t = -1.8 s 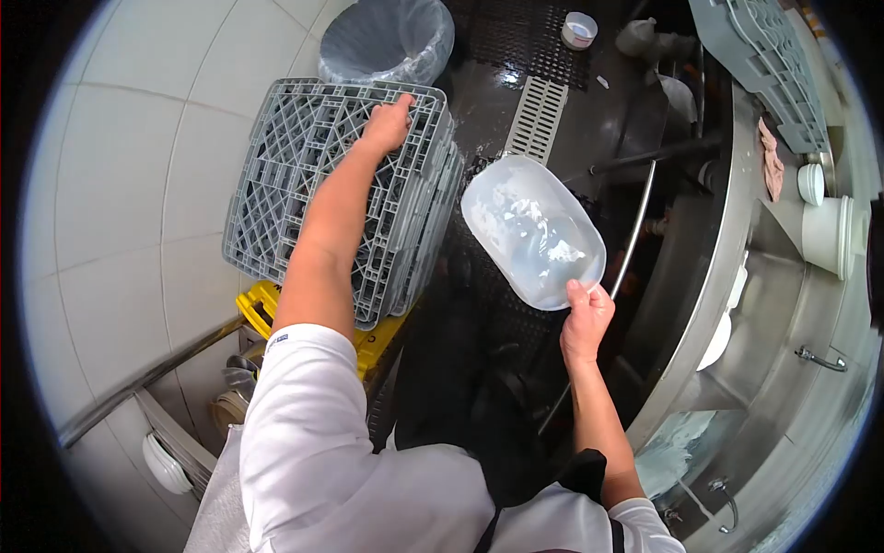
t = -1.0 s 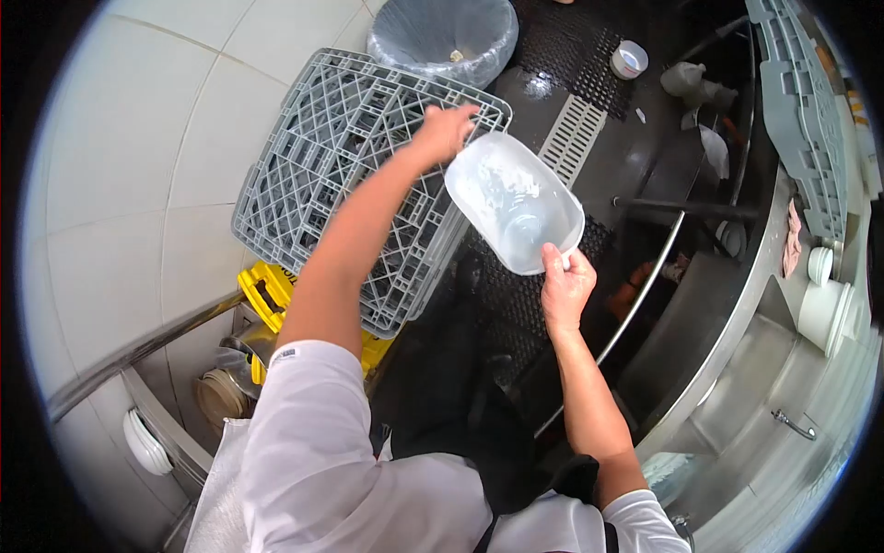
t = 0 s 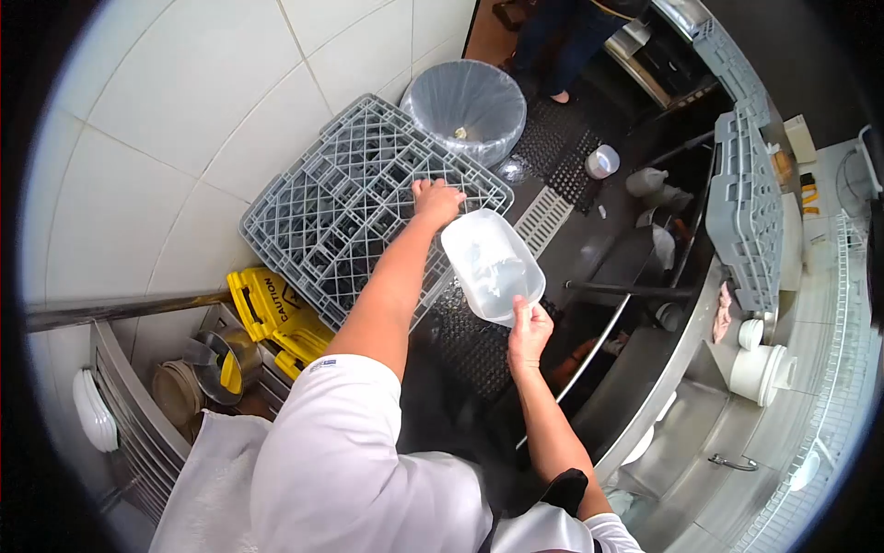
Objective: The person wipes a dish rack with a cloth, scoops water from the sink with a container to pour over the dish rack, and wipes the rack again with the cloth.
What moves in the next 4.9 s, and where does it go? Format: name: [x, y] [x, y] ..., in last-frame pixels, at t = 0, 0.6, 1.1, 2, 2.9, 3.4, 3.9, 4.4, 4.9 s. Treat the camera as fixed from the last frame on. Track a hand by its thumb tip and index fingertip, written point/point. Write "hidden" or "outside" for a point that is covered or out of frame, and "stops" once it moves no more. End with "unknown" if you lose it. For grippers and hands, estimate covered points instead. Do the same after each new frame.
translucent plastic container: [493, 267] [489, 249] [474, 218] [431, 233] [440, 242] [429, 241] [421, 244] [386, 235] [390, 233]
left hand: [461, 197]/[455, 199] [457, 204]/[449, 202] [422, 215]/[419, 205] [370, 215]/[357, 205] [383, 215]/[358, 205] [377, 211]/[363, 207] [357, 217]/[346, 211] [337, 225]/[333, 227] [339, 221]/[333, 223]
right hand: [518, 297]/[512, 297] [519, 266]/[518, 272] [509, 235]/[513, 234] [467, 240]/[469, 246] [477, 252]/[474, 255] [468, 253]/[466, 254] [457, 252]/[457, 254] [415, 239]/[425, 244] [424, 241]/[430, 247]

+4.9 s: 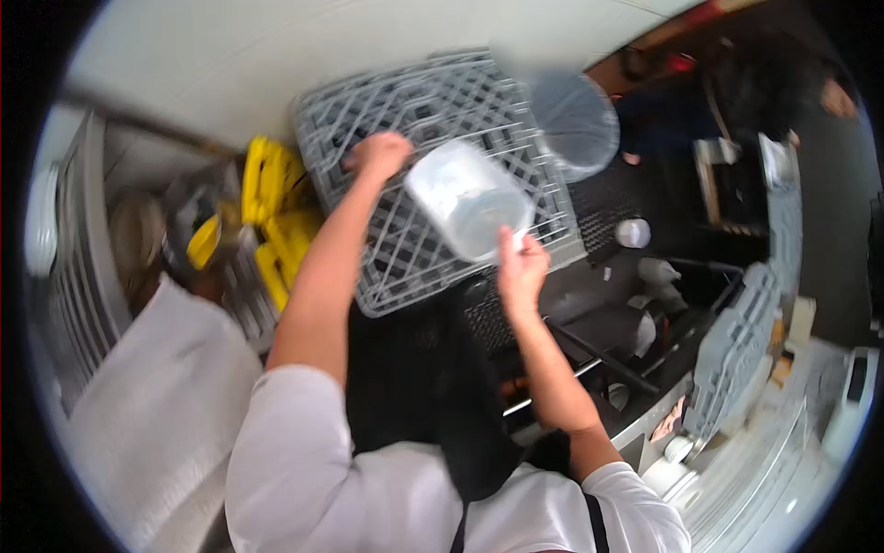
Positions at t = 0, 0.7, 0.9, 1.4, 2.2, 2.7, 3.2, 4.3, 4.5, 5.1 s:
translucent plastic container: [470, 199] [478, 189] [470, 184] [449, 167] [470, 182] [439, 199] [456, 191] [459, 225] [472, 228] [522, 234]
left hand: [407, 152]/[398, 149] [392, 136]/[401, 131] [395, 137]/[396, 141] [400, 129]/[397, 124] [378, 133]/[372, 119] [378, 171]/[373, 160] [338, 166]/[319, 160] [329, 180]/[327, 186] [328, 182]/[330, 184] [320, 179]/[310, 179]
right hand: [500, 227]/[498, 234] [505, 215]/[509, 223] [499, 206]/[503, 221] [479, 187]/[484, 200] [511, 210]/[502, 211] [460, 225]/[490, 243] [499, 227]/[497, 222] [496, 266]/[501, 265] [505, 271]/[511, 270] [548, 272]/[551, 271]

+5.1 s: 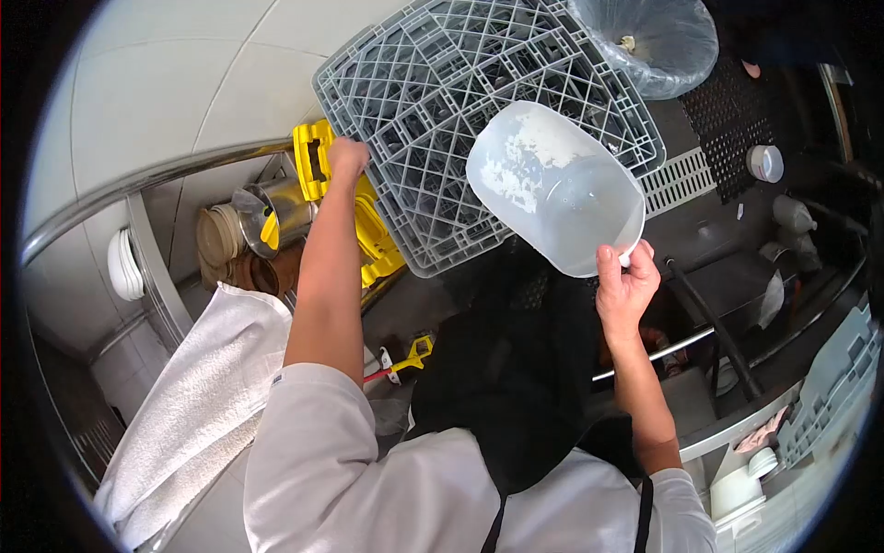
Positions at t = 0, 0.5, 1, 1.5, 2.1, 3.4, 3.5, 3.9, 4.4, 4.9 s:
translucent plastic container: [555, 188] [553, 179] [367, 161] [653, 287] [606, 543] hidden hidden hidden hidden hidden
pink cloth: [761, 431] [761, 431] [761, 431] [761, 431] [761, 431] [792, 445] [815, 419] [508, 202] [523, 194] [528, 84]
grey lattice dish rack: [483, 122] [480, 108] [473, 104] [480, 108] stops
left hand: [358, 148]/[352, 149] [360, 145]/[359, 152] [370, 138]/[365, 144] [365, 149]/[366, 144] [341, 159]/[329, 152] [416, 228]/[357, 210] [444, 233]/[388, 208] [522, 200]/[537, 182] [496, 179]/[491, 167] [440, 49]/[400, 38]
right hand: [594, 245]/[604, 240] [587, 231]/[607, 238] [373, 222]/[389, 208] [651, 358]/[654, 371] outside [788, 443]/[796, 427] [802, 424]/[812, 405] [530, 244]/[546, 187] [535, 188]/[521, 156] [518, 89]/[517, 72]

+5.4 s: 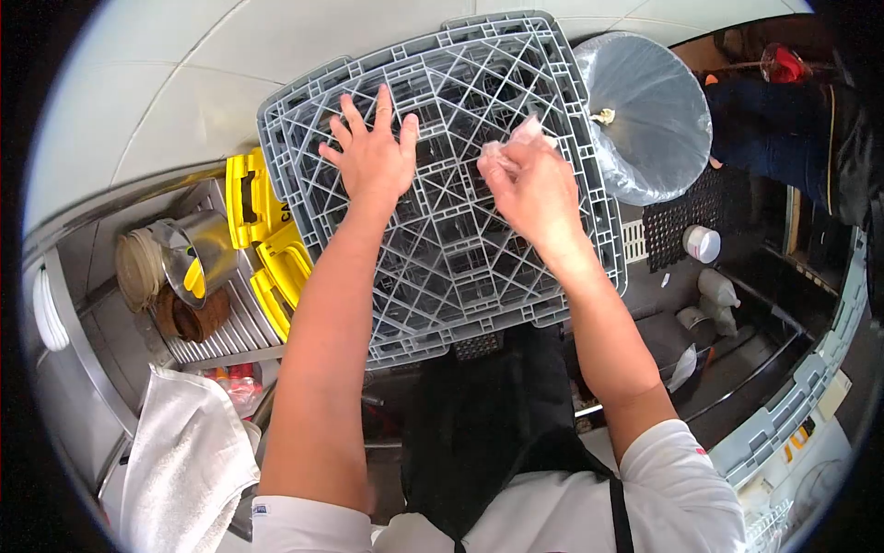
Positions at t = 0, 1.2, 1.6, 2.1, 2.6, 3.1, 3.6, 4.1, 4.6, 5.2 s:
pink cloth: [514, 147] [471, 39] [406, 51] [427, 59] [420, 111] [437, 110] [457, 110] [455, 111] [461, 110] [445, 146]
left hand: [412, 118]/[380, 89] [410, 118]/[377, 88] [405, 118]/[373, 90] [399, 118]/[373, 88] [391, 120]/[375, 88] [390, 121]/[379, 90] [391, 124]/[384, 92] [389, 121]/[387, 97] [389, 119]/[387, 96] [380, 170]/[369, 133]
right hand: [488, 158]/[500, 147] [469, 43]/[467, 35] [397, 59]/[411, 52] [415, 63]/[430, 69] [422, 128]/[426, 117] [414, 128]/[421, 112] [398, 128]/[406, 114] [395, 129]/[402, 124] [404, 137]/[405, 125] [415, 168]/[418, 152]

